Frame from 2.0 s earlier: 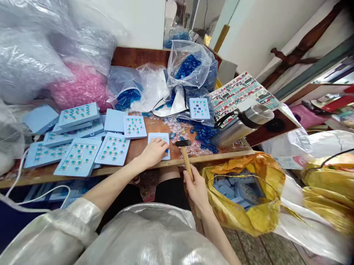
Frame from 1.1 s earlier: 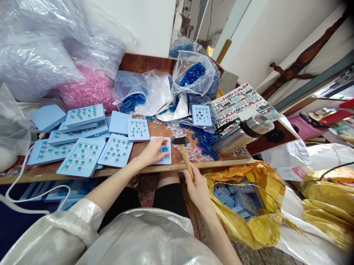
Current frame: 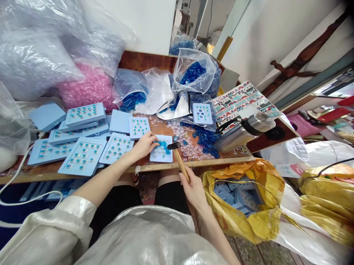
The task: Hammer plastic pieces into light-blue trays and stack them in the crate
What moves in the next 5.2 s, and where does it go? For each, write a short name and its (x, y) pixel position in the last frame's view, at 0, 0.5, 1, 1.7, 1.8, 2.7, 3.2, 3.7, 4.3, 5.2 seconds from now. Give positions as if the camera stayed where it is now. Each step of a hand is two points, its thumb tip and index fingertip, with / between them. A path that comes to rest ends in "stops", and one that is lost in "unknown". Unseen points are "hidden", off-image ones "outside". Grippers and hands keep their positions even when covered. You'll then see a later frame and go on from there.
wooden-handled hammer: (181, 164) (177, 157) (179, 157) (174, 156) (178, 154) (184, 157) (185, 162) (182, 167) (211, 169) (212, 170)
left hand: (158, 143)/(159, 142) (158, 145)/(158, 142) (157, 143)/(156, 140) (157, 143)/(157, 143) (158, 139)/(158, 137) (161, 153)/(166, 150) (162, 157)/(164, 155) (162, 156)/(164, 155) (198, 135)/(198, 138) (198, 142)/(199, 143)
right hand: (182, 174)/(180, 165) (178, 165)/(177, 158) (179, 167)/(179, 159) (176, 164)/(175, 156) (178, 163)/(178, 155) (184, 167)/(183, 159) (184, 171)/(183, 164) (184, 179)/(181, 168) (208, 177)/(207, 170) (209, 177)/(206, 173)

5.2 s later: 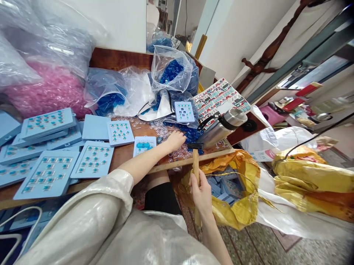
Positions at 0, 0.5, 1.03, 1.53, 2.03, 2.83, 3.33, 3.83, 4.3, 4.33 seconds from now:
wooden-handled hammer: (196, 168) (183, 163) (158, 160) (158, 159) (176, 158) (169, 161) (162, 161) stops
light-blue tray with blue pieces: (145, 148) (145, 148) (145, 148) (145, 148) (145, 148) (138, 165) outside outside outside outside
left hand: (182, 140)/(183, 141) (142, 146)/(142, 143) (139, 149)/(138, 149) (136, 149)/(137, 149) (161, 154)/(159, 138) (135, 165)/(123, 142) outside outside unknown
right hand: (193, 175)/(191, 171) (180, 171)/(179, 166) (160, 170)/(158, 159) (159, 170)/(157, 158) (173, 166)/(172, 162) (165, 158)/(164, 154) (157, 160)/(159, 158) (155, 160)/(159, 156) stops

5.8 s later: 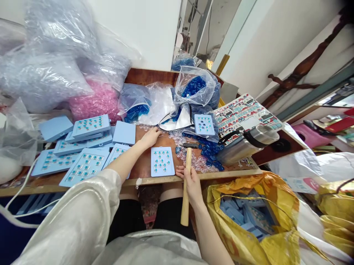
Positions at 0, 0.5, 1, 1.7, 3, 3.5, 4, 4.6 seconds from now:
wooden-handled hammer: (188, 171) (188, 170) (187, 170) (179, 161) (183, 170) (176, 161) (179, 164) (185, 167)
left hand: (158, 134)/(162, 134) (153, 138)/(154, 138) (156, 154)/(156, 152) (149, 136)/(152, 132) (161, 152)/(160, 150) (160, 153)/(159, 150) (145, 138)/(148, 137) (165, 153)/(164, 151)
right hand: (186, 168)/(183, 164) (186, 167)/(184, 164) (185, 167)/(183, 164) (180, 170)/(177, 162) (183, 180)/(183, 171) (176, 170)/(174, 161) (179, 174)/(178, 165) (185, 177)/(184, 168)

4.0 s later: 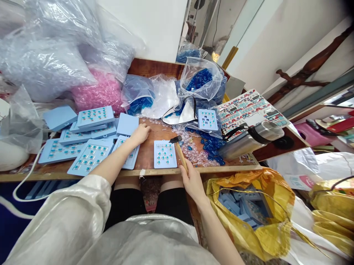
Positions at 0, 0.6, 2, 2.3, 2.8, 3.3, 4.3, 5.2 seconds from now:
left hand: (148, 132)/(151, 131) (168, 148)/(167, 145) (163, 134)/(165, 132) (170, 148)/(172, 144) (169, 148)/(172, 142) (155, 126)/(158, 127) (172, 150)/(171, 149) (168, 143)/(169, 140)

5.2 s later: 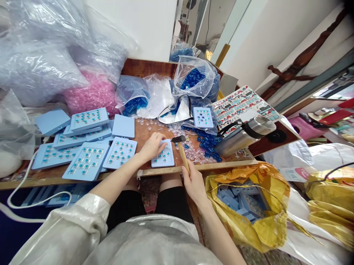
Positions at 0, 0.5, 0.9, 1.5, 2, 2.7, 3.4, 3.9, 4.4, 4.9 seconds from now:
wooden-handled hammer: (184, 158) (185, 161) (185, 160) (184, 161) (177, 161) (185, 161) (179, 163) (171, 168) (186, 168) (182, 166)
left hand: (164, 142)/(165, 139) (149, 136)/(150, 135) (149, 138)/(150, 138) (162, 152)/(164, 148) (163, 153)/(164, 146) (151, 138)/(152, 137) (156, 158)/(157, 153) (156, 159)/(155, 151) (160, 135)/(163, 134) (160, 158)/(165, 149)
right hand: (184, 167)/(182, 159) (184, 167)/(183, 162) (184, 167)/(182, 162) (184, 167)/(182, 161) (179, 172)/(177, 164) (185, 171)/(184, 163) (178, 174)/(177, 164) (176, 178)/(172, 171) (187, 178)/(184, 169) (183, 178)/(180, 168)

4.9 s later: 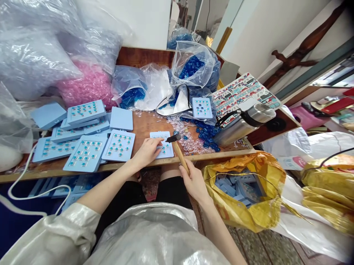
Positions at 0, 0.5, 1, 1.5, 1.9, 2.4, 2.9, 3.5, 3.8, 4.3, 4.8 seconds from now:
wooden-handled hammer: (181, 157) (175, 157) (184, 158) (183, 159) (181, 160) (174, 160) (185, 160) (181, 158) (181, 157) (180, 157) (187, 159)
left hand: (159, 150)/(164, 141) (160, 151)/(164, 139) (142, 118)/(144, 119) (148, 133)/(149, 133) (145, 136)/(147, 136) (151, 136)/(152, 134) (163, 149)/(167, 145) (161, 148)/(168, 140) (160, 149)/(167, 140) (160, 149)/(166, 139) (163, 143)/(169, 137)

